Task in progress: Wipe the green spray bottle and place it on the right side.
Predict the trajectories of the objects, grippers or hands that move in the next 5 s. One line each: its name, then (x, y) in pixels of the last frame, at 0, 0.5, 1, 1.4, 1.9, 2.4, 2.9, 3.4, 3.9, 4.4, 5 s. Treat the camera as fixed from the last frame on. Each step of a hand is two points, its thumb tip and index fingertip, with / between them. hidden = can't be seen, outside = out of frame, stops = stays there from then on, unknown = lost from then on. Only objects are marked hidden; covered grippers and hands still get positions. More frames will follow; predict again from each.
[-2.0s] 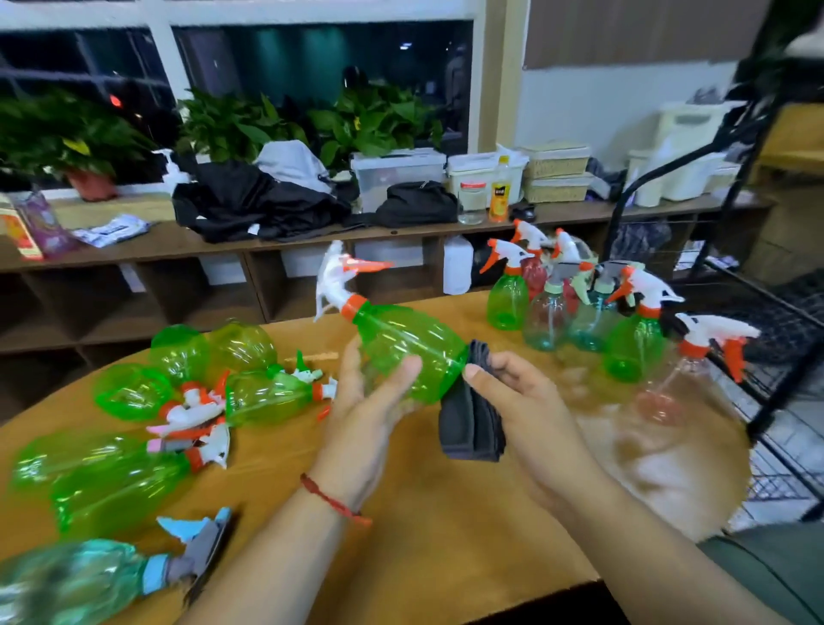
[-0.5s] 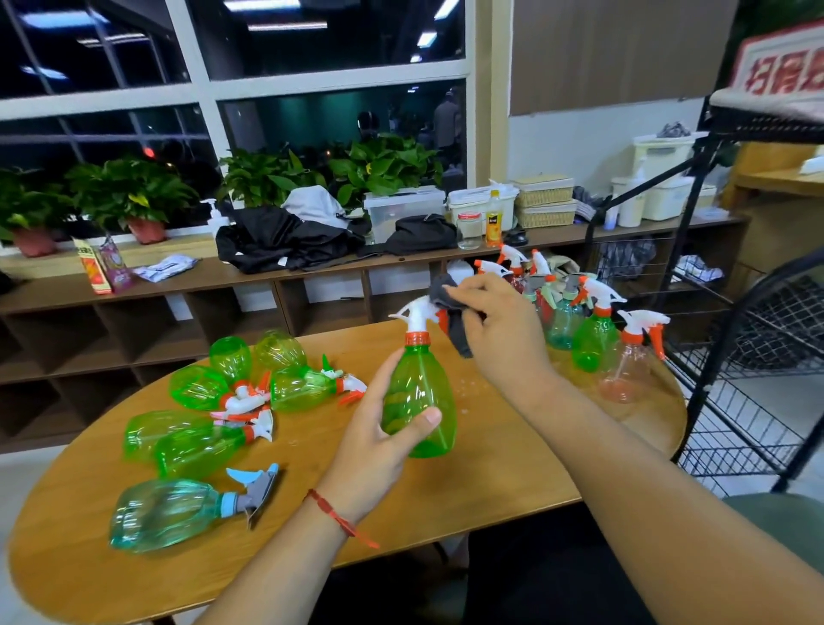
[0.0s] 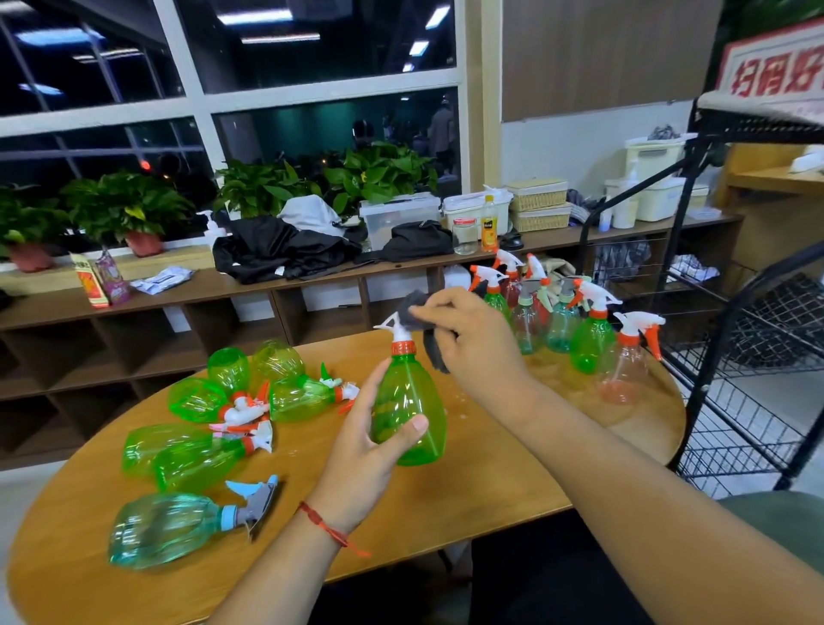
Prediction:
green spray bottle with orange trigger: (408, 402) (402, 404) (396, 396) (391, 393) (381, 388) (385, 391) (385, 369) (387, 386) (400, 401) (394, 411) (384, 405)
dark gray cloth: (422, 322) (383, 331) (410, 313) (408, 321) (407, 337) (424, 350) (419, 348) (421, 372) (409, 308) (355, 348) (385, 331)
left hand: (422, 422)/(395, 360) (420, 415)/(388, 357) (411, 406)/(376, 352) (403, 406)/(368, 352) (389, 399)/(361, 348) (384, 400)/(366, 351) (420, 395)/(366, 337) (387, 394)/(381, 351) (416, 413)/(387, 360) (414, 406)/(379, 352) (400, 414)/(370, 360)
right hand: (445, 323)/(416, 309) (409, 342)/(374, 337) (439, 311)/(409, 304) (438, 321)/(406, 316) (435, 335)/(406, 330) (406, 320)/(404, 326) (403, 319)/(403, 321) (410, 359)/(393, 350) (423, 311)/(401, 290) (388, 358)/(354, 353) (408, 335)/(382, 335)

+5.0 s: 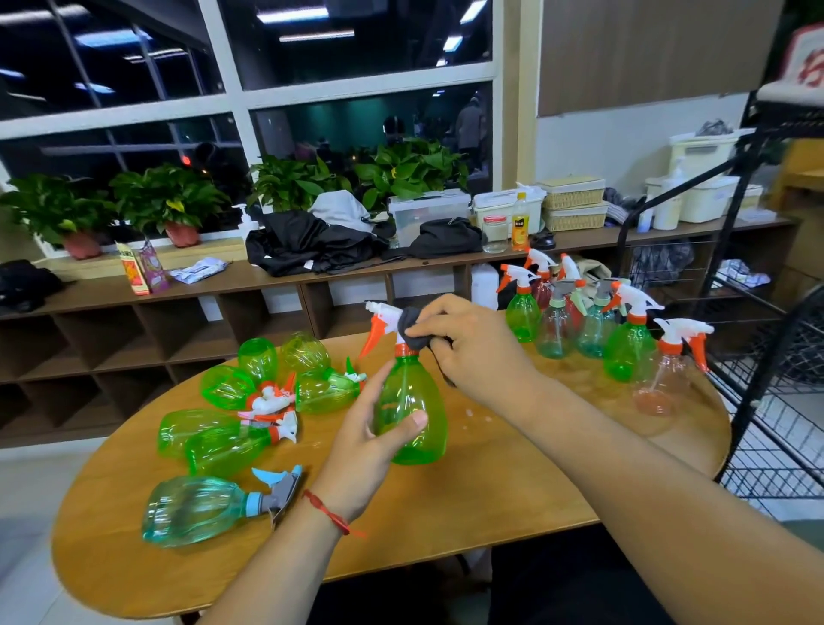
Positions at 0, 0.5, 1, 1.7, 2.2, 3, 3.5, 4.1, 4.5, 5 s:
green spray bottle with orange trigger: (411, 403) (416, 408) (403, 414) (414, 410) (414, 413) (533, 393) (572, 346) (578, 351) stops
dark gray cloth: (415, 329) (422, 330) (430, 342) (417, 330) (453, 362) (587, 368) (630, 335) (596, 330) (435, 366) (391, 387)
left hand: (427, 414)/(398, 357) (436, 421)/(400, 366) (417, 435)/(393, 374) (424, 430)/(401, 370) (428, 435)/(407, 372) (542, 415)/(530, 359) (587, 363)/(554, 328) (565, 351)/(556, 338) (434, 352)/(427, 352) (361, 393)/(360, 382)
right hand: (438, 334)/(411, 332) (447, 335)/(420, 329) (442, 323)/(405, 309) (444, 324)/(408, 303) (463, 338)/(434, 318) (573, 340)/(574, 322) (630, 318)/(629, 295) (592, 316)/(588, 293) (446, 342)/(433, 330) (394, 369)/(385, 364)

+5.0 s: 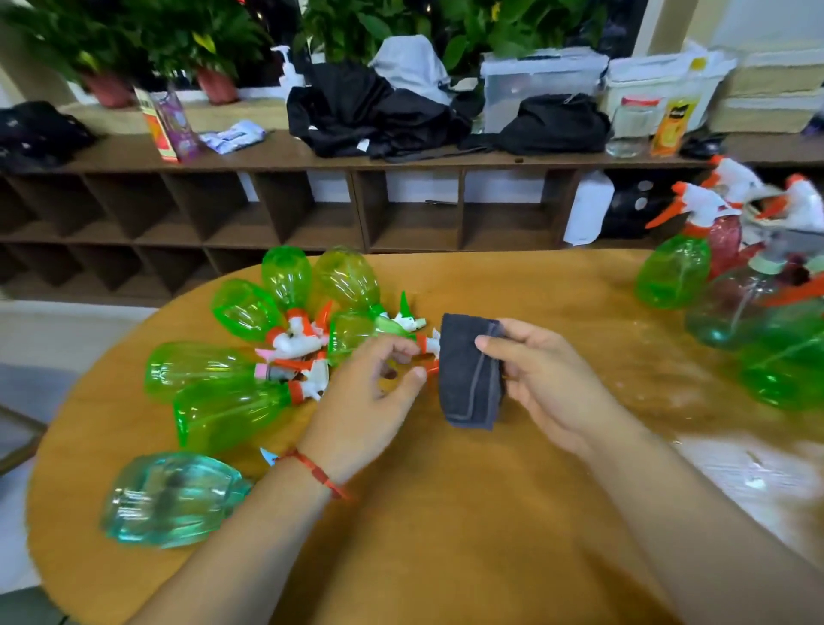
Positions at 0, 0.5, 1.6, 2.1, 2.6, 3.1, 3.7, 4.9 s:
dark gray cloth: (470, 371) (520, 343) (531, 324) (530, 323) (520, 326) (521, 325) (518, 329) (489, 362)
green spray bottle with orange trigger: (363, 338) (378, 343) (492, 334) (498, 349) (498, 356) (507, 370) (500, 362) (466, 337)
left hand: (422, 373)/(422, 355) (386, 363)/(391, 304) (506, 396)/(475, 291) (511, 407)/(491, 303) (514, 416)/(493, 306) (523, 428)/(511, 317) (526, 420)/(500, 308) (508, 404)/(464, 301)
right hand: (479, 344)/(464, 332) (540, 318)/(523, 299) (533, 329)/(523, 297) (533, 333)/(518, 306) (536, 340)/(518, 315) (537, 343)/(522, 323) (533, 347)/(520, 323) (506, 382)/(485, 364)

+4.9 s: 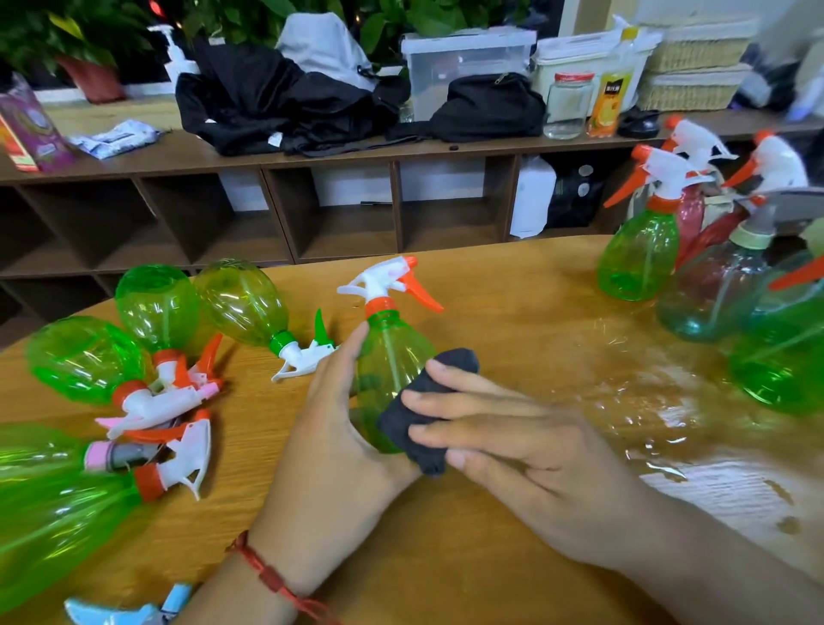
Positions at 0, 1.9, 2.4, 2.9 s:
dark gray cloth: (427, 410) hidden hidden (461, 357)
green spray bottle with orange trigger: (393, 374) (466, 396) (463, 401) (460, 406)
left hand: (460, 473)/(386, 321) (509, 481)/(431, 329) unknown

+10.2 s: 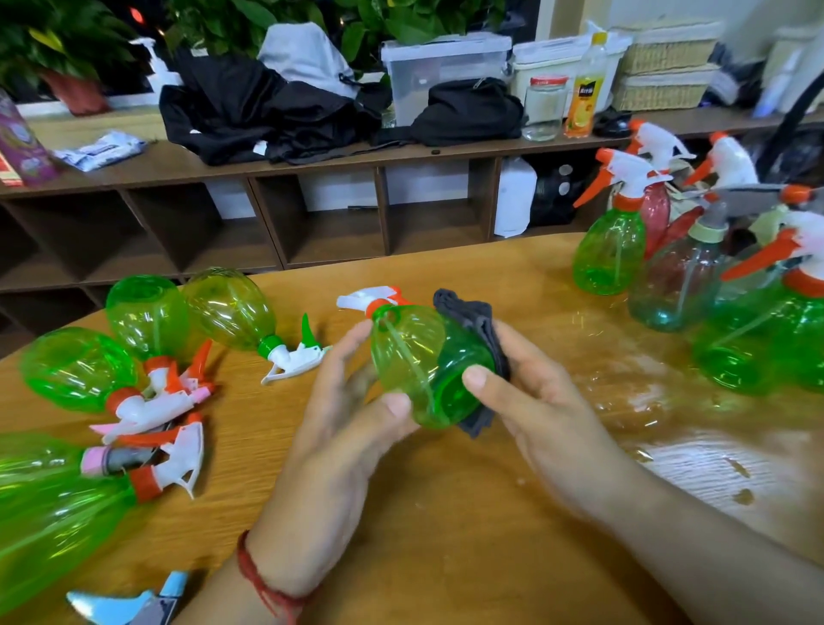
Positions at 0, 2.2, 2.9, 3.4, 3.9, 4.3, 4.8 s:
dark gray cloth: hidden hidden (442, 393) (458, 372) (439, 397) (468, 352) (476, 352)
green spray bottle with orange trigger: hidden hidden (372, 353) (372, 354) (369, 353) (402, 369) (418, 403)

